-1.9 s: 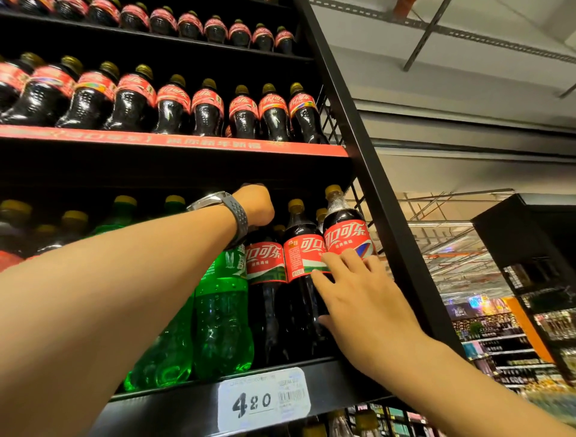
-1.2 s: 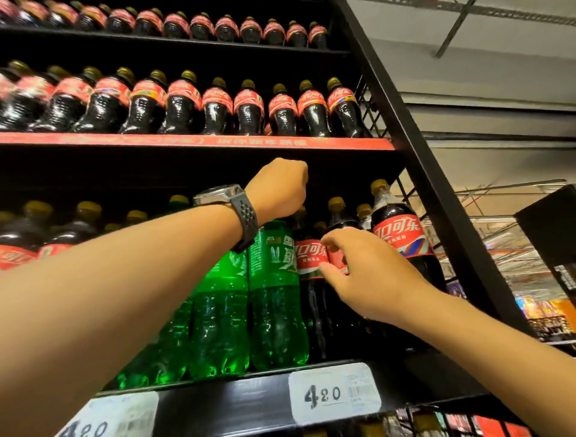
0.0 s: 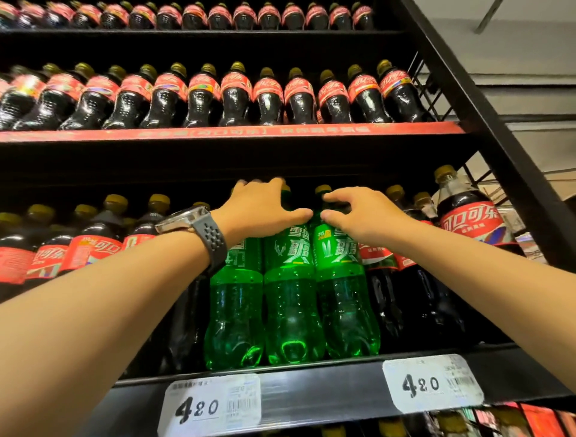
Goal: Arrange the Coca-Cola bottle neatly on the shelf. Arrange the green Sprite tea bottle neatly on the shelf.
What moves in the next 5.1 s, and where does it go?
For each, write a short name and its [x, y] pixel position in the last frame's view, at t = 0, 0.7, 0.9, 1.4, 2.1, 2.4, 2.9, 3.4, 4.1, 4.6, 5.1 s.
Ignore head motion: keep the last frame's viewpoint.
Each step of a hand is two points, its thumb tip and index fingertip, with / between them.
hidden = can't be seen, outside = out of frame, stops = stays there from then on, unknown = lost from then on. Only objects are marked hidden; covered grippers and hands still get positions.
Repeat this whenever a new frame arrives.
large green Sprite bottle: [292, 283] [285, 285] [286, 284] [285, 297] stops
large green Sprite bottle: [236, 290] [232, 288] [230, 286] [216, 287] [218, 286] [219, 285] [234, 285] [239, 296] stops
Coca-Cola bottle with red label: hidden [128, 296] [128, 296] [128, 296] [128, 296] [128, 296] [128, 296] [128, 296] [118, 292] [101, 294] [85, 314]
Coca-Cola bottle with red label: hidden hidden hidden [80, 305] [80, 305] [80, 305] [80, 305] [77, 294] [83, 293] [75, 294] [76, 302]
left hand: [313, 211]/[285, 186] [265, 204]/[242, 186] [255, 202]/[247, 184] [211, 202]/[215, 183] [207, 202]/[205, 203] [208, 198]/[208, 198] [209, 200]/[206, 203] [162, 194]/[158, 200] [128, 206]/[131, 201] [118, 202]/[127, 196] [74, 205]/[89, 201]
right hand: [320, 209]/[322, 191] [265, 202]/[267, 179] [249, 209]/[251, 183] [227, 216]/[233, 181] [204, 225]/[230, 180] [212, 213]/[231, 179] [223, 205]/[234, 182] [164, 200]/[172, 199] [139, 206]/[165, 197] [152, 203]/[148, 199] [106, 191]/[113, 190]

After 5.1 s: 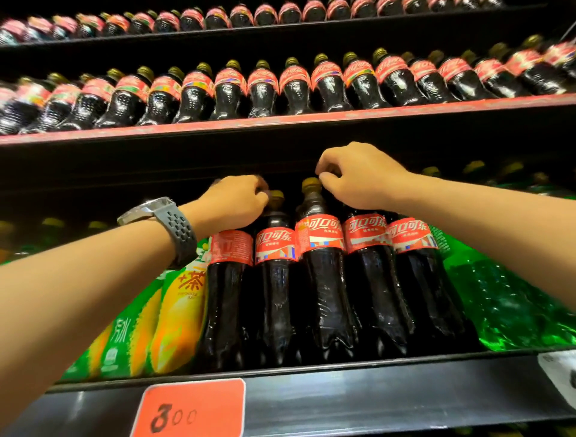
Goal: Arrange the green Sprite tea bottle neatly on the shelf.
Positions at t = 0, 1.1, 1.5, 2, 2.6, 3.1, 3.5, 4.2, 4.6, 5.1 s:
Coca-Cola bottle with red label: [227, 285] [214, 287] [211, 286] [217, 286] [222, 296] stops
green and yellow Sprite tea bottle: [183, 302] [168, 297] [162, 294] [147, 290] [152, 289] [133, 295] [136, 295] [121, 297] [101, 321] [101, 321]
green and yellow Sprite tea bottle: [133, 324] [133, 324] [133, 324] [133, 324] [133, 324] [89, 304] [85, 301] [98, 293] [111, 297] [133, 295]
green and yellow Sprite tea bottle: [90, 351] [90, 351] [90, 351] [90, 351] [90, 351] [90, 351] [90, 351] [90, 351] [88, 307] [91, 299]
left hand: [267, 191]/[268, 189] [199, 204]/[206, 187] [211, 209]/[203, 203] [193, 196]/[195, 198] [199, 194]/[206, 196] [182, 224]/[164, 216] [162, 208]/[166, 205] [150, 191]/[155, 198] [141, 229]/[129, 225] [122, 216]/[130, 209]
right hand: [320, 172]/[315, 173] [236, 196]/[226, 186] [226, 196]/[221, 193] [214, 200]/[231, 195] [194, 187]/[201, 176] [168, 207]/[185, 191] [172, 207]/[189, 189] [156, 193]/[180, 180] [122, 213]/[149, 199] [125, 214]/[153, 197]

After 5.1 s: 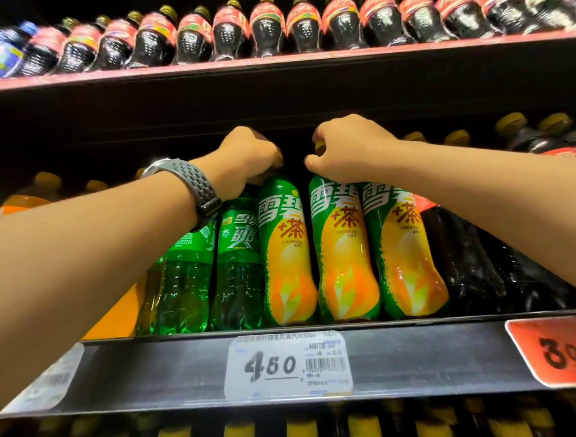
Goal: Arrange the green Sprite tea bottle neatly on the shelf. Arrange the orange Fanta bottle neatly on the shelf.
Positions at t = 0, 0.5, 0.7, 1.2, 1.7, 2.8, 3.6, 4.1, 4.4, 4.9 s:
green and yellow Sprite tea bottle: [342, 239] [342, 239] [349, 262] stops
small green Sprite bottle: [239, 259] [239, 259] [239, 259] [231, 255] [225, 255] [212, 242] [148, 265] stops
small green Sprite bottle: [186, 266] [186, 266] [186, 266] [184, 254] [169, 254] [172, 243] [180, 249] stops
orange Fanta bottle: [117, 311] [117, 311] [117, 311] [117, 311] [117, 311] [117, 311] [93, 261] [107, 257] [106, 253] [92, 250]
orange Fanta bottle: hidden hidden hidden [19, 295] [19, 295] [19, 295] [3, 272] [31, 271] [35, 264] [23, 250]
left hand: [281, 162]/[284, 155] [281, 154]/[289, 144] [282, 149]/[290, 140] [213, 183]/[191, 175] [204, 166]/[203, 159] [200, 152]/[203, 148] [112, 181]/[98, 171] [107, 199]/[106, 184] [116, 183]/[99, 175] [75, 156]/[91, 148]
right hand: [301, 156]/[313, 140] [297, 153]/[311, 135] [288, 137]/[303, 121] [219, 174]/[228, 171] [226, 175]/[235, 177] [214, 146]/[230, 144] [115, 155]/[135, 153] [121, 175]/[133, 171] [112, 165]/[128, 165] [90, 158]/[114, 151]

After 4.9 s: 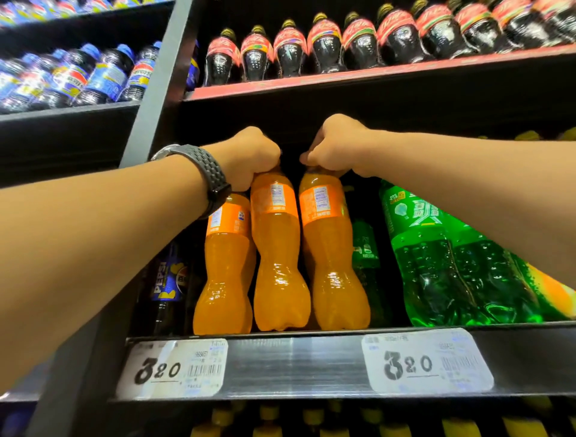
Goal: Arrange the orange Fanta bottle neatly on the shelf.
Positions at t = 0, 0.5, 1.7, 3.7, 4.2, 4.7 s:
small green Sprite bottle: [367, 268] [367, 268] [367, 268] [351, 248] [360, 241] [365, 239]
orange Fanta bottle: [329, 245] [314, 247] [309, 244] [306, 238] stops
orange Fanta bottle: [277, 245] [263, 248] [260, 248] [256, 241] stops
orange Fanta bottle: [227, 261] [227, 261] [227, 261] [208, 248] stops
left hand: [275, 157]/[280, 150] [287, 154]/[277, 159] [275, 153]/[271, 158] [231, 172]/[222, 178] [249, 155]/[239, 161] [268, 143]/[254, 148]
right hand: [297, 159]/[308, 153] [301, 159]/[300, 159] [288, 157]/[303, 151] [335, 167]/[340, 169] [336, 156]/[343, 158] [340, 152]/[348, 158]

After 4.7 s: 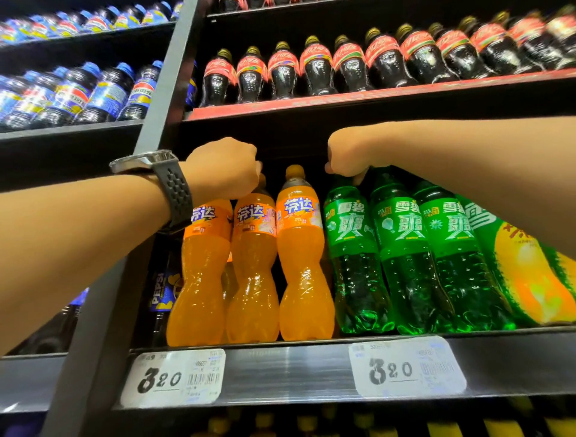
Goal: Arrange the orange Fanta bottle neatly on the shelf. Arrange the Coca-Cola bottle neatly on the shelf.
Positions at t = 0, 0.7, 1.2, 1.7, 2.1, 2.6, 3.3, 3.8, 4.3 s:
small green Sprite bottle: [354, 252] [355, 258] [347, 240] [347, 240] [347, 240] [347, 240] [347, 240] hidden hidden
orange Fanta bottle: [203, 263] [148, 226] [148, 226] [148, 226] [148, 226] [148, 226] hidden hidden hidden
left hand: [262, 160]/[249, 164] [147, 131]/[164, 133] outside/[8, 158] outside outside unknown
right hand: [331, 169]/[338, 174] [322, 180]/[336, 171] [142, 163]/[155, 148] [64, 242]/[92, 214] outside outside unknown

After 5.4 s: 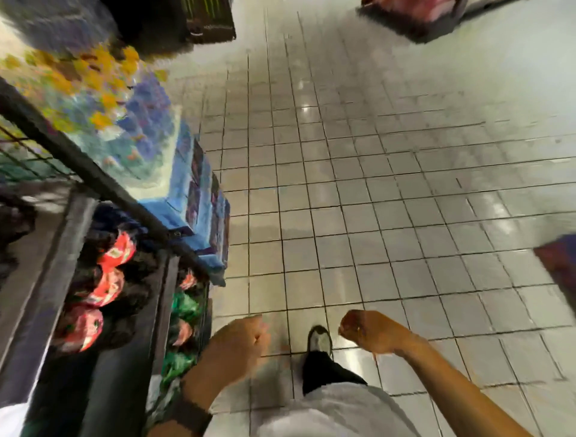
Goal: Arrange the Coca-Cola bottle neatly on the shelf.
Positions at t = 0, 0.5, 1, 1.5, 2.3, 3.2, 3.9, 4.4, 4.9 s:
left hand: [265, 329]/[264, 338] [279, 189]/[280, 188] [303, 62]/[307, 63] [306, 17]/[309, 19] outside outside outside outside outside
right hand: [336, 328]/[344, 334] [337, 152]/[334, 158] [364, 78]/[361, 82] [350, 46]/[349, 48] outside outside outside outside outside

